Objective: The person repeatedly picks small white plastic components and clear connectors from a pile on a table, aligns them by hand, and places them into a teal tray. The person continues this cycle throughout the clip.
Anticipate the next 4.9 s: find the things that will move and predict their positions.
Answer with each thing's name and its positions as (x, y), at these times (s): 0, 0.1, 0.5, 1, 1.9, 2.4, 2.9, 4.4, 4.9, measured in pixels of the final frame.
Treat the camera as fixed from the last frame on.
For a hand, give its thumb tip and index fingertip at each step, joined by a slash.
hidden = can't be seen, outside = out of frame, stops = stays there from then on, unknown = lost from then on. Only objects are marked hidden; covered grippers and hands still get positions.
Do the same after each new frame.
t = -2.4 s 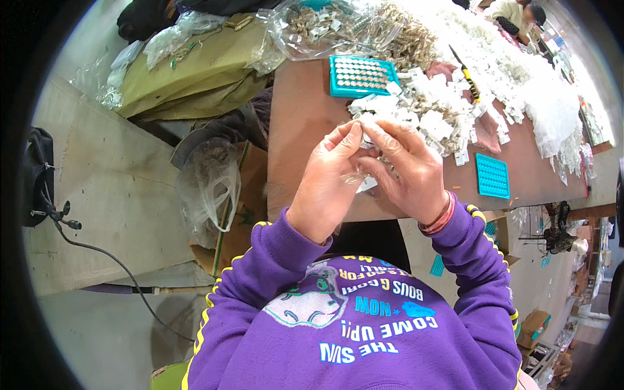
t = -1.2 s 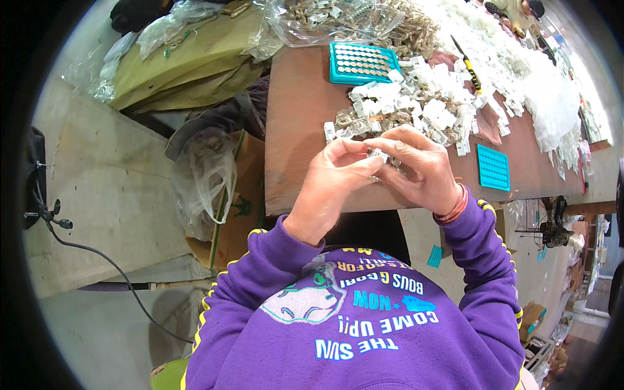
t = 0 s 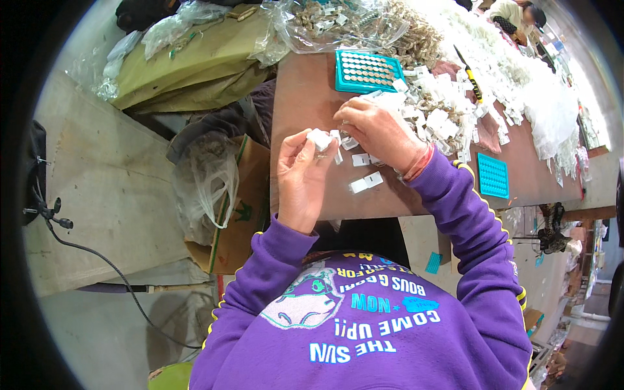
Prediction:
white plastic LED module with wire: (320, 139) (317, 140) (320, 142) (322, 142) (320, 139) (320, 140) (339, 145) (348, 154) (345, 155)
left hand: (307, 143)/(310, 130) (305, 146)/(308, 133) (303, 146)/(306, 132) (311, 148)/(314, 133) (305, 142)/(310, 130) (305, 141)/(309, 129) (324, 146)/(332, 132) (337, 150)/(348, 140) (333, 151)/(345, 142)
right hand: (348, 127)/(342, 124) (358, 139)/(353, 134) (402, 160)/(396, 154) (378, 142)/(376, 137) (373, 131)/(369, 129) (364, 146)/(364, 144) (361, 136)/(362, 136) (367, 150)/(365, 144) (363, 158)/(360, 150)

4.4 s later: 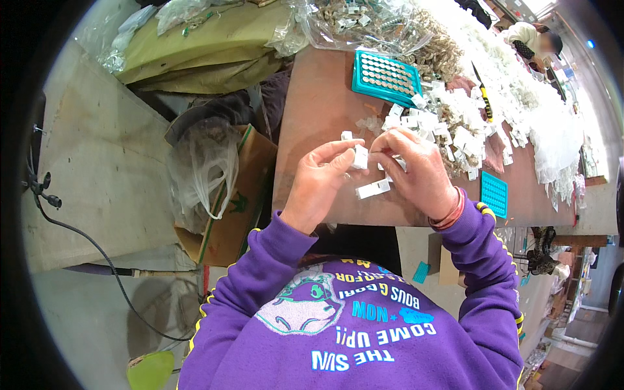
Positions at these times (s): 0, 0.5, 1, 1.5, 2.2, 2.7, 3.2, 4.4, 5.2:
white plastic LED module with wire: (360, 157) (357, 158) (390, 112) hidden hidden hidden hidden hidden hidden
white hinged plastic casing: (347, 137) (347, 137) (347, 137) (348, 156) (345, 155) (355, 158) (352, 157) (360, 171) (374, 152)
coiled clear wire with small circuit board: hidden hidden hidden hidden hidden (432, 114) (404, 146) (409, 198) (402, 190)
left hand: (349, 151)/(361, 143) (345, 153)/(357, 145) (390, 138)/(405, 133) (338, 148)/(357, 143) (343, 149)/(348, 139) (364, 149)/(369, 143) (382, 155)/(382, 142) (390, 176)/(397, 167) (374, 167)/(373, 151)
right hand: (380, 155)/(379, 150) (375, 163)/(373, 155) (440, 178)/(445, 173) (412, 180)/(410, 170) (407, 164)/(404, 151) (435, 111)/(428, 102) (423, 156)/(403, 130) (406, 182)/(399, 179) (403, 169)/(395, 170)

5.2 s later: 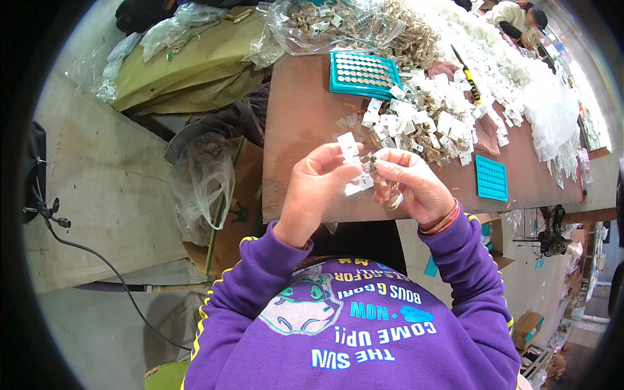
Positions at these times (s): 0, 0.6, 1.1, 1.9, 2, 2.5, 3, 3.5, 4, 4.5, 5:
white hinged plastic casing: (349, 149) (360, 153) (359, 149) (349, 145) (349, 143) (334, 76) (342, 81) (349, 78) (367, 80) (371, 84) (370, 86)
coiled clear wire with small circuit board: (384, 183) (374, 189) (376, 198) (351, 188) (352, 187) (356, 116) (360, 123) (358, 118) (364, 122) (361, 120) (364, 125)
silver button cell battery: hidden hidden hidden hidden hidden hidden (384, 59) (378, 57) (368, 87) (369, 88) (370, 96)
left hand: (353, 164)/(353, 148) (361, 176)/(353, 164) (362, 168)/(354, 160) (335, 151)/(342, 152) (334, 145)/(343, 146) (330, 79)/(330, 79) (335, 85)/(337, 84) (342, 83)/(344, 83) (360, 89)/(360, 86) stops
right hand: (382, 162)/(375, 164) (372, 180)/(369, 176) (375, 176)/(374, 176) (354, 178)/(354, 177) (355, 173)/(354, 168) (391, 63)/(388, 59) (388, 65)/(383, 60) (383, 63)/(379, 57) (377, 93)/(377, 88) stops

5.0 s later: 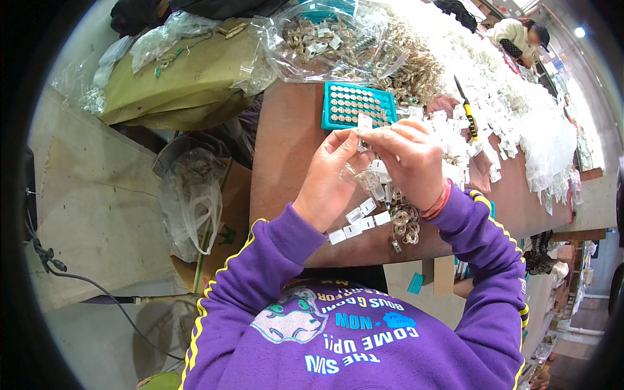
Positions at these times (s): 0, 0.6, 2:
silver button cell battery: hidden (389, 118) (361, 136)
right hand: (372, 143)/(369, 135) (395, 121)/(395, 117) (374, 145)/(367, 128)

